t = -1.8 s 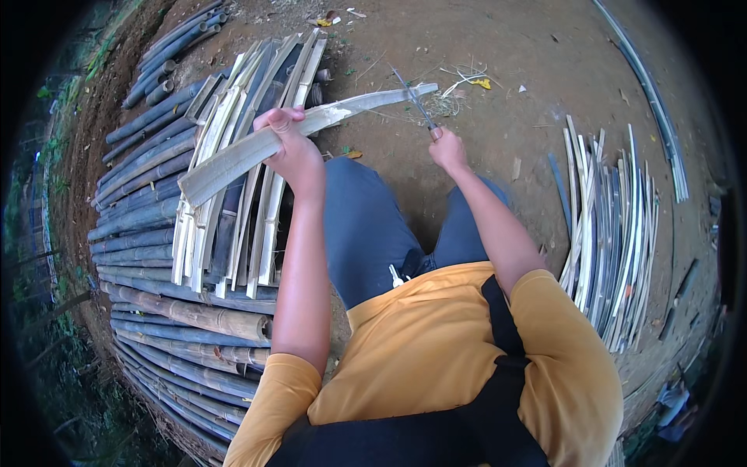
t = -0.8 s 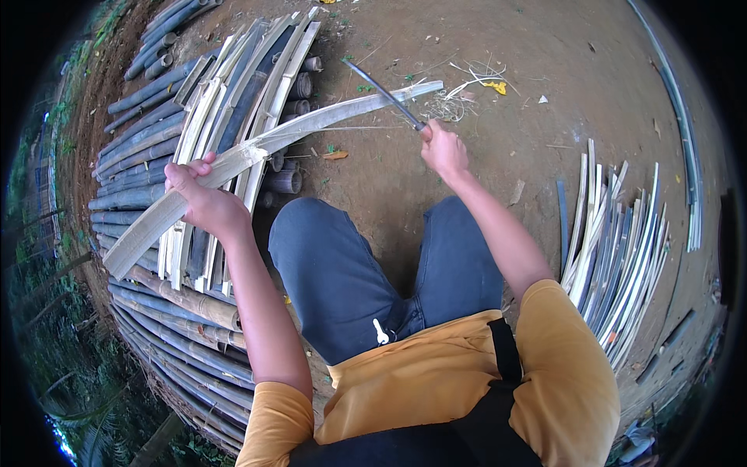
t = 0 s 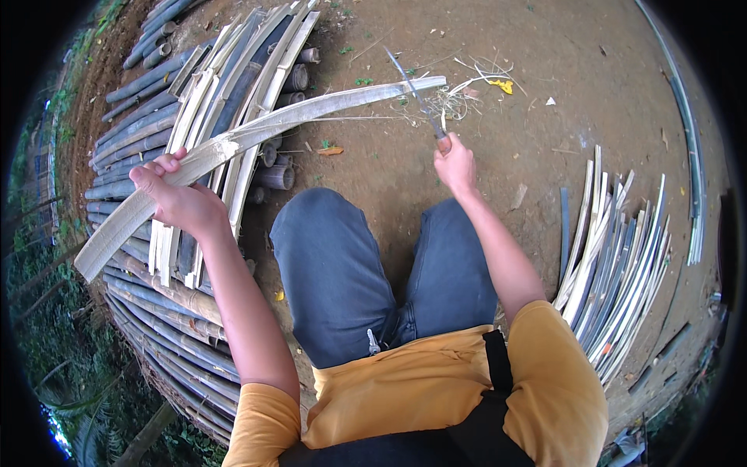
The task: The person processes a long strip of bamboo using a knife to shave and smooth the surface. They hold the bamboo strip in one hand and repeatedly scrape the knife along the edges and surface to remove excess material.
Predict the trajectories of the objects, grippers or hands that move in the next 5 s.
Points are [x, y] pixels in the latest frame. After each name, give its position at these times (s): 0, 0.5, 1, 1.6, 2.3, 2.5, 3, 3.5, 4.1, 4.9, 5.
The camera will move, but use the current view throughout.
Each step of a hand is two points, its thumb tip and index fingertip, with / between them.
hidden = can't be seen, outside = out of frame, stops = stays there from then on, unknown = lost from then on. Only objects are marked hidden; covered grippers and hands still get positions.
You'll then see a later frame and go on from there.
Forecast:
long split bamboo strip: [257, 130] [257, 129] [258, 125] [255, 131] [254, 129] [255, 131] [261, 128] [273, 129] [271, 135] [270, 152] [273, 153]
long knife with wooden handle: [420, 102] [363, 108] [427, 100] [365, 105] [388, 102] [410, 99] [383, 108] [413, 95] [421, 91] [387, 103] [372, 115]
left hand: [132, 173]/[159, 170] [132, 169]/[158, 161] [131, 163]/[160, 158] [135, 173]/[161, 165] [133, 166]/[160, 163] [134, 170]/[159, 167] [137, 156]/[161, 162] [142, 148]/[173, 169] [145, 156]/[173, 171] [173, 182]/[193, 182] [174, 186]/[193, 186]
right hand: [439, 152]/[445, 145] [411, 152]/[413, 146] [434, 143]/[437, 138] [407, 147]/[407, 141] [425, 141]/[431, 136] [430, 144]/[436, 139] [424, 165]/[428, 156] [433, 146]/[438, 138] [435, 133]/[440, 131] [433, 172]/[438, 161] [418, 175]/[423, 165]

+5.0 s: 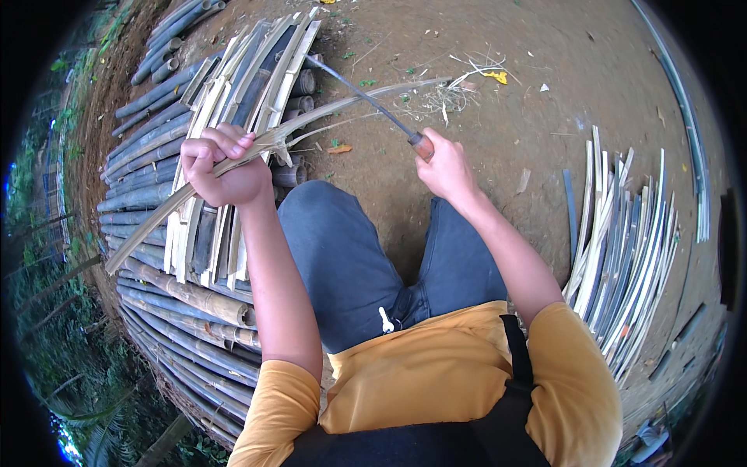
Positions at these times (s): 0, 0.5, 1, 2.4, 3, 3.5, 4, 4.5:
long split bamboo strip: [289, 127] [298, 123] [313, 119] [273, 146] [278, 150] [280, 150] [283, 148] [274, 120]
long knife with wooden handle: [376, 104] [439, 91] [385, 92] [414, 90] [412, 99] [432, 92] [418, 93] [418, 88]
left hand: [200, 155]/[217, 158] [203, 156]/[220, 157] [195, 166]/[210, 166] [217, 166]/[225, 164] [226, 178]/[232, 172] [228, 175]/[235, 170] [220, 176]/[229, 174] [180, 129]/[202, 136]
right hand: [423, 156]/[426, 147] [458, 128]/[460, 123] [419, 141]/[418, 136] [450, 127]/[453, 126] [451, 146]/[455, 140] [457, 135]/[459, 131] [446, 134]/[451, 132] [441, 139]/[444, 133]

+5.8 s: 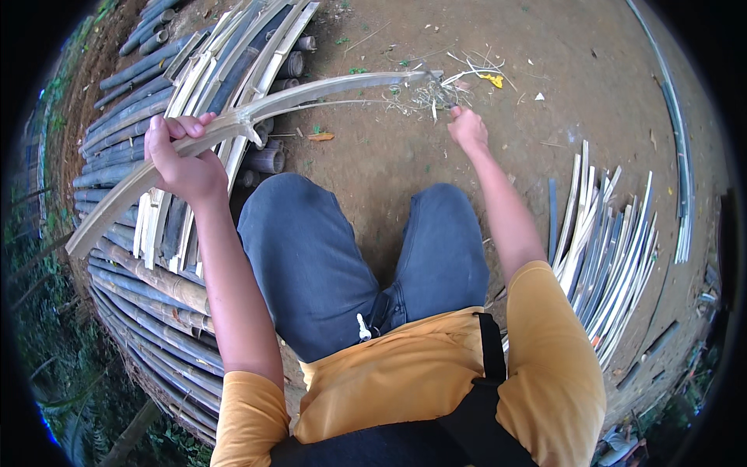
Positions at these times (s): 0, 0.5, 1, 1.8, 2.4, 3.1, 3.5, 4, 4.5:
long split bamboo strip: [259, 110] [260, 119] [259, 123] [251, 124] [253, 116] [260, 113] [261, 112] [260, 110] [256, 106]
long knife with wooden handle: [441, 90] [380, 89] [413, 86] [375, 86] [384, 76] [371, 79] [426, 82] [402, 79] [410, 73]
left hand: [155, 123]/[175, 133] [162, 150]/[181, 152] [160, 158]/[179, 160] [161, 152]/[181, 151] [150, 152]/[168, 149] [149, 147]/[166, 150] [153, 148]/[173, 150] [151, 154]/[169, 149] [153, 147]/[171, 140]
right hand: [456, 116]/[460, 114] [419, 139]/[420, 134] [440, 124]/[439, 119] [414, 135]/[419, 129] [418, 121]/[421, 120] [410, 118]/[413, 116] [450, 112]/[452, 109] [434, 120]/[435, 117] [443, 114]/[440, 113]

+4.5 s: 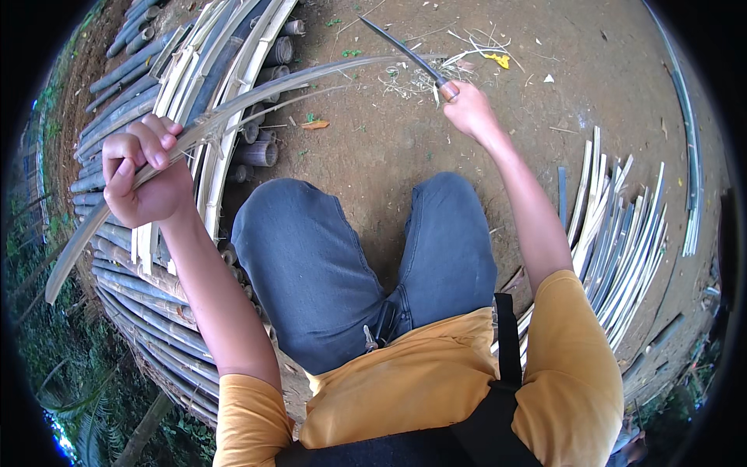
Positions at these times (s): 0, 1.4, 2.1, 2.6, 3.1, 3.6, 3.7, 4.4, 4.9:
long split bamboo strip: [228, 110] [228, 98] [227, 97] [230, 97] [229, 88] [225, 88] [228, 88] [232, 89] [208, 83]
long knife with wooden handle: [411, 55] [409, 59] [411, 56] [419, 62] [412, 61] [433, 57] [435, 60] [462, 71] [515, 98]
left hand: [120, 174]/[138, 163] [116, 144]/[136, 133] [122, 139]/[137, 131] [118, 142]/[131, 134] [104, 142]/[117, 141] [106, 141]/[119, 141] [105, 145]/[120, 144] [119, 138]/[129, 132] [94, 110]/[135, 78]
right hand: [448, 99]/[444, 98] [433, 113]/[437, 107] [435, 105]/[440, 99] [444, 103]/[450, 96] [446, 105]/[448, 99] [454, 99]/[460, 98] [456, 101]/[461, 101] [472, 111]/[476, 108] [517, 151]/[519, 152]

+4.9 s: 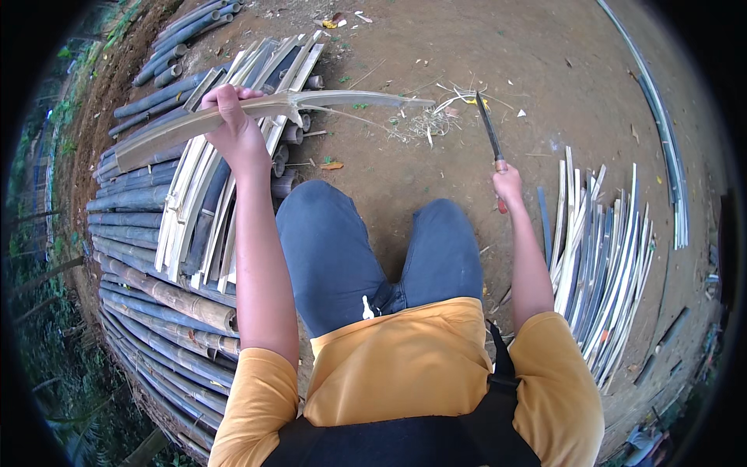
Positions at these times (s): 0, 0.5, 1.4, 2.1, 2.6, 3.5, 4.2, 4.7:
long split bamboo strip: [292, 103] [282, 98] [265, 110] [263, 115] [264, 119] [264, 122] [258, 130] [261, 130]
long knife with wooden handle: [489, 131] [474, 135] [394, 106] [386, 103] [390, 101] [398, 97] [418, 105] [421, 105]
left hand: [221, 92]/[234, 88] [229, 81]/[222, 83] [192, 108]/[163, 125] [191, 116]/[175, 131] [192, 118]/[179, 133] [191, 127]/[175, 138] [188, 137]/[170, 152] [191, 137]/[172, 151]
right hand: [496, 174]/[497, 175] [475, 177]/[478, 177] [414, 147]/[419, 144] [412, 137]/[415, 135] [410, 131]/[414, 130] [417, 126]/[419, 123] [435, 139]/[439, 138] [436, 132]/[439, 133]

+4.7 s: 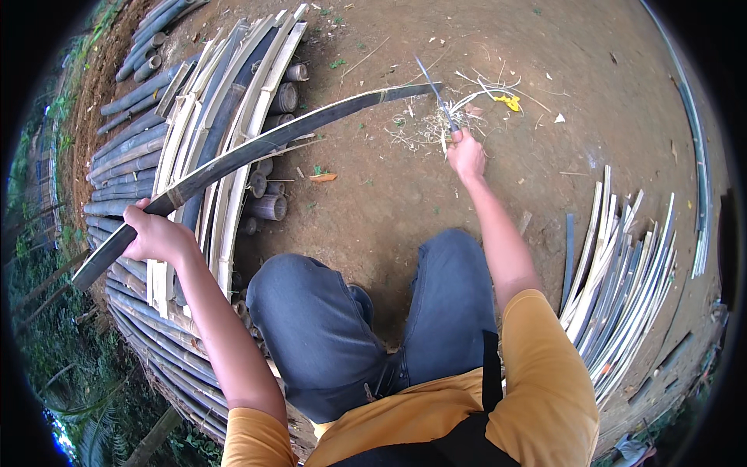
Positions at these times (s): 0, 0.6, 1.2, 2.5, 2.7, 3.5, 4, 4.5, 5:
long split bamboo strip: [219, 166] [222, 171] [221, 172] [220, 172] [221, 169] [224, 171] [219, 173] [180, 155] [201, 258]
long knife with wooden handle: [439, 99] [396, 119] [416, 105] [445, 102] [430, 98] [437, 99] [449, 109] [457, 110] [379, 159]
left hand: [134, 205]/[120, 220] [136, 214]/[136, 220] [132, 214]/[126, 225] [129, 220]/[132, 226] [129, 218]/[131, 223] [134, 221]/[139, 224] [130, 212]/[131, 218] [96, 188]/[102, 169] [120, 256]/[155, 234]
right hand: [456, 136]/[461, 136] [441, 162]/[442, 153] [442, 151]/[445, 146] [457, 133]/[463, 135] [458, 131]/[464, 132] [455, 131]/[460, 134] [466, 159]/[470, 155] [466, 177]/[472, 181] [401, 212]/[422, 229]

